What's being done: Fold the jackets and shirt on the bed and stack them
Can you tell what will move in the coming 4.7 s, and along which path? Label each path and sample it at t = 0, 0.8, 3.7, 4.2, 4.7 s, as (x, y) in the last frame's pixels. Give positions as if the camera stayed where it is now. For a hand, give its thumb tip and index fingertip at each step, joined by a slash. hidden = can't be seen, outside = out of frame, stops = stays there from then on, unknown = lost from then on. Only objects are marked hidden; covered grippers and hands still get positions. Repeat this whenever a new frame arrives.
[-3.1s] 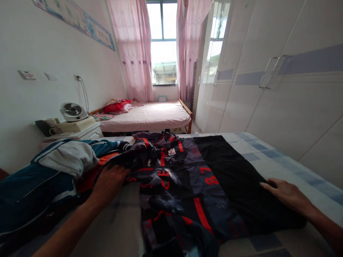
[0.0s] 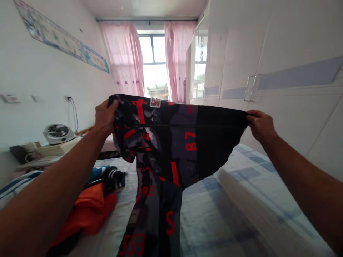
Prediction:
black jacket with red and gray print: (171, 143) (172, 211) (183, 216) (180, 125) (183, 194)
left hand: (119, 102)/(118, 102) (117, 247)/(116, 231) (128, 206)/(133, 209) (125, 84)/(128, 89) (136, 207)/(135, 216)
right hand: (245, 119)/(246, 114) (253, 184)/(248, 170) (265, 190)/(264, 192) (250, 103)/(251, 103) (255, 193)/(253, 200)

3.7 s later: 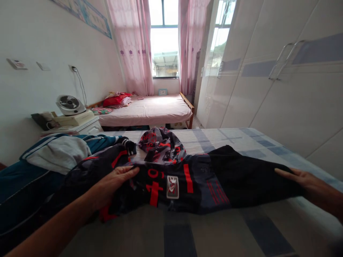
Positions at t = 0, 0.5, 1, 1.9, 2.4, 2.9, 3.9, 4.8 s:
black jacket with red and gray print: (190, 180) (195, 99) (191, 164) (182, 172) (184, 172) (183, 172) (183, 170) (180, 170)
left hand: (144, 167)/(147, 170) (139, 41)/(141, 51) (150, 169)/(149, 175) (132, 189)/(133, 185) (170, 168)/(172, 160) (169, 168)/(171, 159) (170, 168)/(171, 159) (150, 173)/(155, 167)
right hand: (271, 168)/(270, 170) (284, 77)/(283, 78) (261, 170)/(257, 175) (258, 169)/(258, 169) (223, 137)/(224, 136) (226, 134)/(229, 135) (176, 130)/(179, 131) (241, 162)/(236, 161)

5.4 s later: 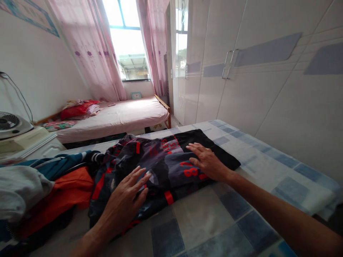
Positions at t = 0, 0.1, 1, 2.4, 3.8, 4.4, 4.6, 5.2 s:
black jacket with red and gray print: (163, 171) (163, 172) (166, 174) (167, 177) (160, 178) (163, 175) (163, 174) (165, 176)
left hand: (145, 191)/(152, 177) (152, 195)/(155, 177) (139, 143)/(134, 144) (123, 173)/(127, 167) (143, 180)/(150, 177) (149, 163)/(152, 163) (149, 155)/(153, 156) (151, 158)/(153, 158)
right hand: (191, 160)/(186, 148) (186, 169)/(181, 158) (195, 133)/(190, 131) (159, 139)/(158, 139) (201, 156)/(198, 154) (195, 148)/(196, 144) (199, 143)/(196, 133) (200, 142)/(199, 134)

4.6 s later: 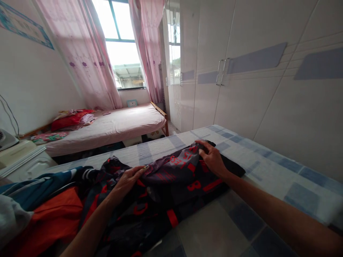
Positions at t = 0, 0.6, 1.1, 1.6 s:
black jacket with red and gray print: (163, 189) (166, 190) (169, 191) (177, 186)
left hand: (148, 168)/(151, 169) (150, 170)/(152, 170) (89, 207)/(87, 200) (140, 196)/(141, 190)
right hand: (200, 151)/(197, 140) (201, 150)/(199, 140) (189, 160)/(187, 151) (182, 170)/(180, 162)

